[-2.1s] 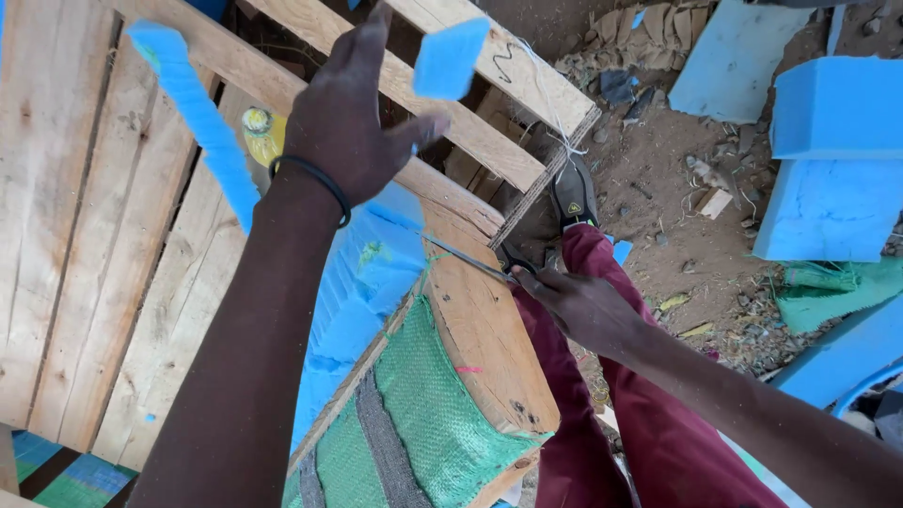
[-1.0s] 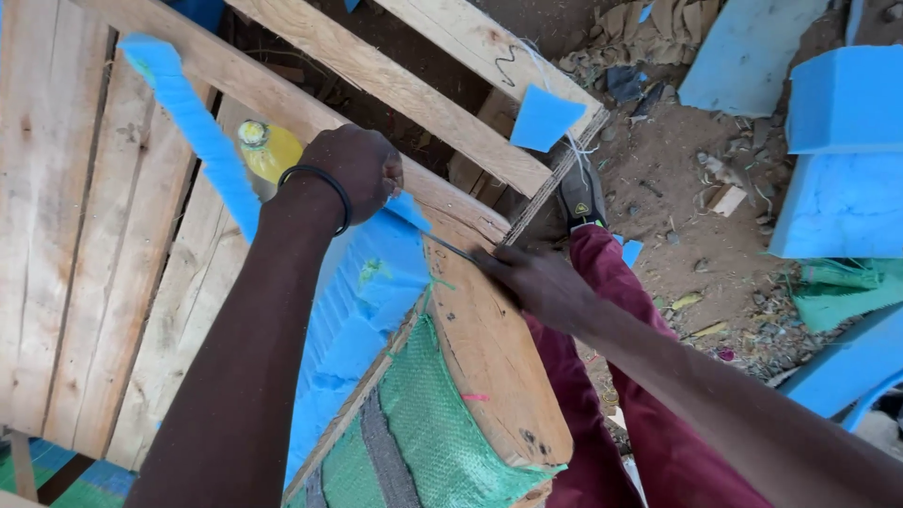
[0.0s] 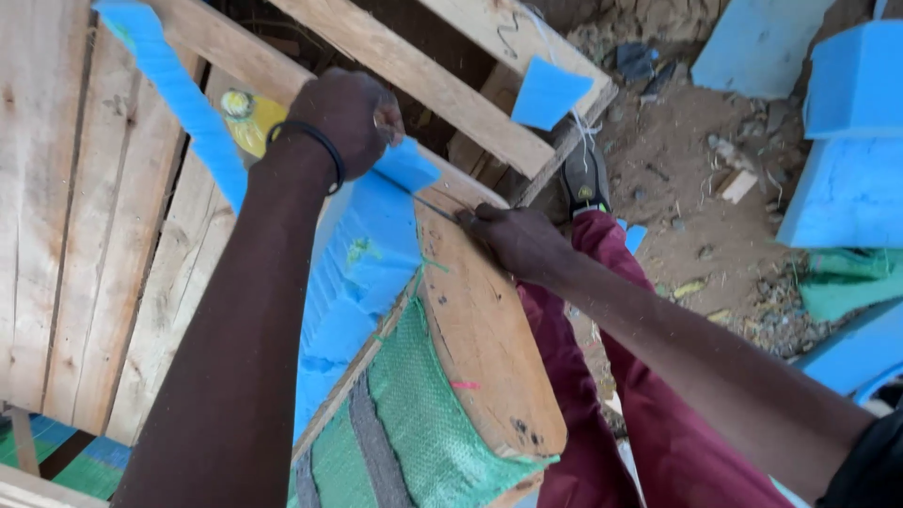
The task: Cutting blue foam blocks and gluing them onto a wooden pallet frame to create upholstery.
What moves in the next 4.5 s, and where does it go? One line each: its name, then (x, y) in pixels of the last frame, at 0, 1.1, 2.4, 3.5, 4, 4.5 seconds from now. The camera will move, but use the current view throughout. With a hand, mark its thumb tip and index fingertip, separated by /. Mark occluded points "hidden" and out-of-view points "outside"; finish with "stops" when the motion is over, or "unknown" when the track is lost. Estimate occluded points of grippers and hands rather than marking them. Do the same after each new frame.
long thin metal blade: (427, 205) (507, 206) (360, 222) (269, 327) (275, 318) (300, 270)
small thin blue foam slice: (406, 167) (392, 159) (443, 179) stops
left hand: (387, 128)/(393, 135) (371, 132)/(375, 125) outside outside outside outside
right hand: (489, 241)/(462, 221) (592, 266)/(567, 246) (505, 379)/(523, 365) (387, 372)/(444, 367) (399, 365)/(445, 363) (421, 304)/(470, 321)

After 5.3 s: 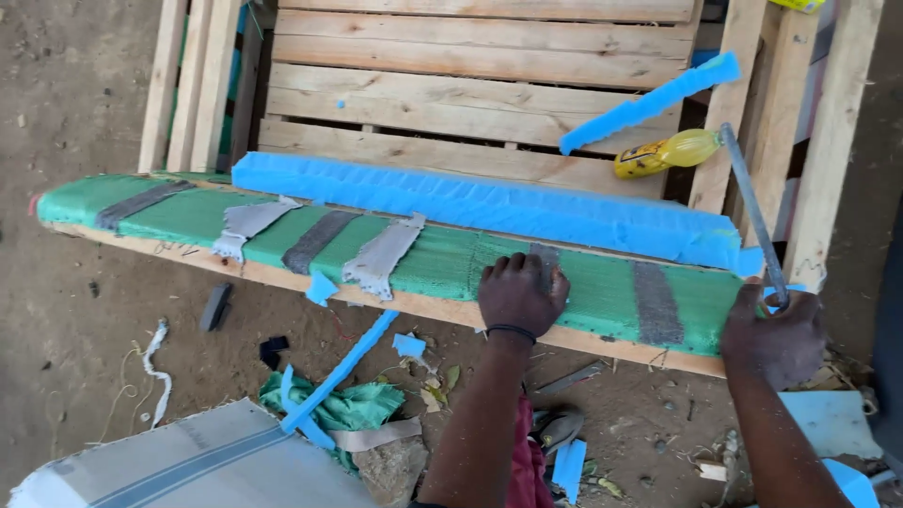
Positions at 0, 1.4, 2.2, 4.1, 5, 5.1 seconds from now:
long thin metal blade: (753, 212) (759, 206) (760, 202) outside outside outside
left hand: (558, 273)/(538, 265) (563, 271)/(546, 270) (563, 269)/(540, 271) outside outside outside
right hand: (764, 276)/(782, 309) (764, 284)/(784, 304) (787, 305)/(782, 302) outside outside outside

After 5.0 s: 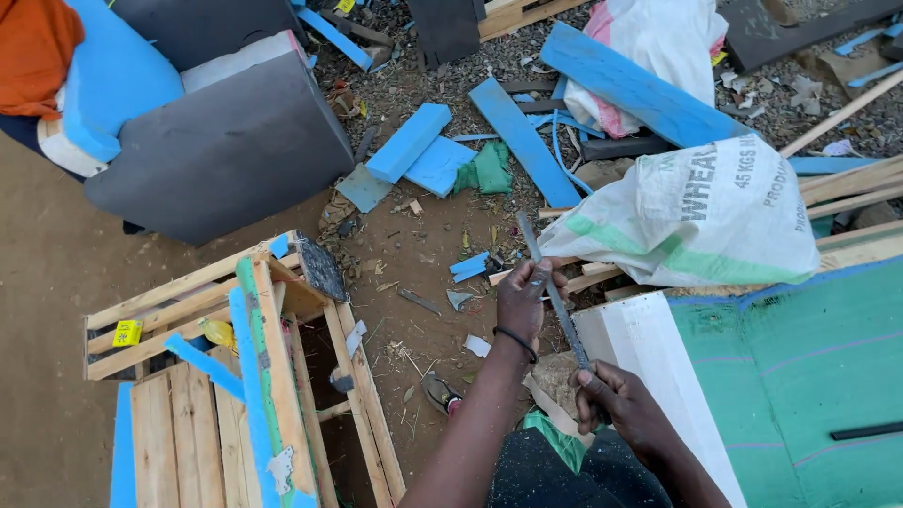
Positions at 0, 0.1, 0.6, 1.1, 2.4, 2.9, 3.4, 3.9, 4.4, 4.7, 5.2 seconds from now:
long thin metal blade: (553, 294) (537, 304) (484, 366) (476, 385) outside outside outside outside outside outside outside
left hand: (549, 261)/(559, 265) (523, 267)/(534, 266) (437, 321)/(460, 338) (430, 340)/(451, 355) outside outside outside outside outside outside outside
right hand: (580, 373)/(569, 391) (574, 387)/(580, 412) (545, 390)/(551, 376) (537, 448)/(550, 469) outside outside outside outside outside outside outside

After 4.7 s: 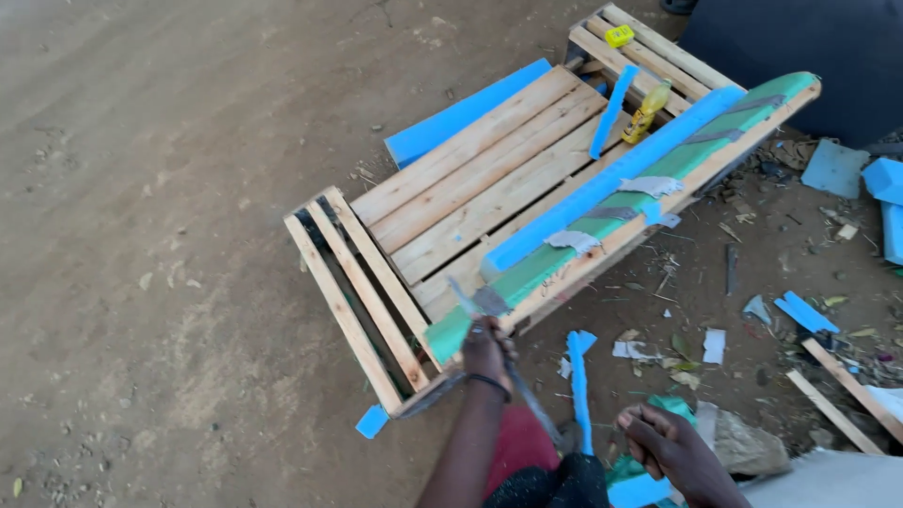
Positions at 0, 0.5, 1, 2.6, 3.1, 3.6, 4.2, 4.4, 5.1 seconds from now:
long thin metal blade: (504, 360) (392, 343) hidden (641, 152) (603, 210) (570, 261) (461, 259) (452, 268) (413, 305)
yellow glue bottle: (646, 113) (646, 113) (646, 113) (652, 102) (650, 135) (635, 109) (533, 195) (522, 179) (438, 237)
left hand: (486, 319)/(494, 326) (387, 340)/(419, 342) (518, 348)/(513, 329) (641, 151)/(639, 158) unknown
right hand: (625, 414)/(629, 437) (663, 343)/(680, 370) (728, 229)/(750, 254) (660, 116)/(650, 97) (664, 133)/(654, 117) (643, 105)/(626, 109) (517, 191)/(505, 185) (522, 194)/(511, 182) (443, 254)/(436, 239)

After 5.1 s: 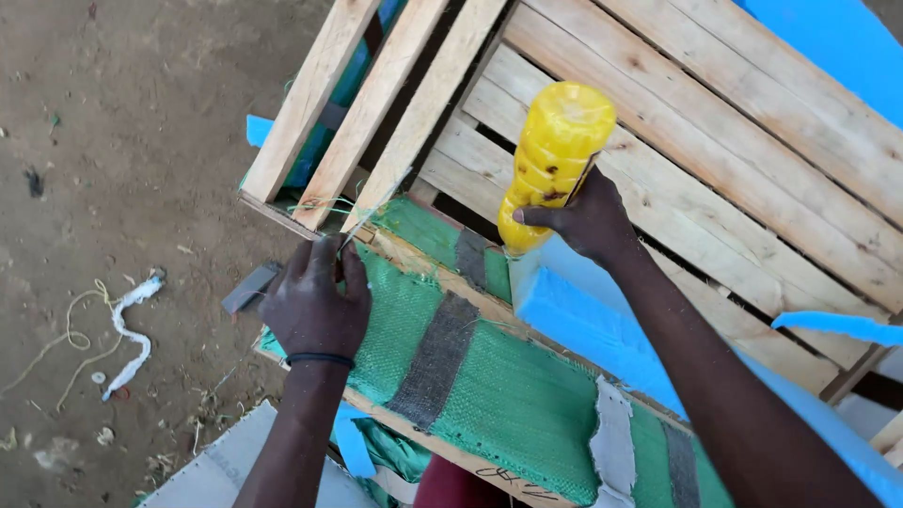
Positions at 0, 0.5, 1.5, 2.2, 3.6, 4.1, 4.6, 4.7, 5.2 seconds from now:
long thin metal blade: (364, 219) (348, 232) (285, 258) (277, 277) (279, 307) (282, 300) (284, 296) (277, 298) (289, 290)
yellow glue bottle: (555, 162) (484, 181) (471, 196) (461, 214) (469, 189) (480, 195) (519, 174) (511, 180) (491, 182)
left hand: (349, 248)/(345, 241) (339, 247)/(335, 244) (274, 257)/(277, 261) (297, 253)/(291, 267) (346, 274)/(323, 274) (334, 271)/(320, 275) (331, 268)/(317, 271) (330, 268)/(317, 272) (332, 260)/(323, 272)
right hand: (511, 216)/(545, 175) (483, 220)/(500, 175) (475, 227)/(482, 193) (458, 241)/(464, 216) (473, 226)/(485, 179) (457, 222)/(486, 203) (474, 195)/(521, 183) (469, 202)/(512, 192) (465, 184)/(493, 180)

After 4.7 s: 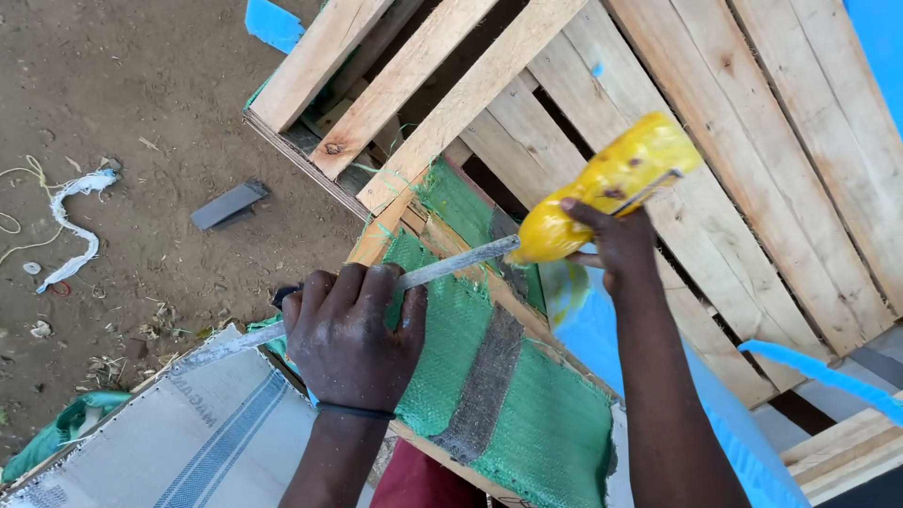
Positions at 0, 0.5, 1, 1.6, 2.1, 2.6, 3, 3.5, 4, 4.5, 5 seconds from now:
long thin metal blade: (346, 303) (367, 301) (361, 303) (360, 306) (355, 305) (353, 304) (356, 304) stops
yellow glue bottle: (610, 188) (556, 163) (557, 160) (557, 154) (521, 123) (504, 94) (572, 174) (622, 233) (600, 215) (576, 167) (557, 168)
right hand: (557, 203)/(599, 196) (529, 160)/(555, 159) (527, 156)/(559, 163) (528, 153)/(547, 158) (494, 128)/(513, 122) (461, 118)/(488, 94) (535, 201)/(545, 181) (584, 251)/(601, 230) (563, 224)/(593, 211) (547, 165)/(590, 170) (530, 172)/(549, 163)

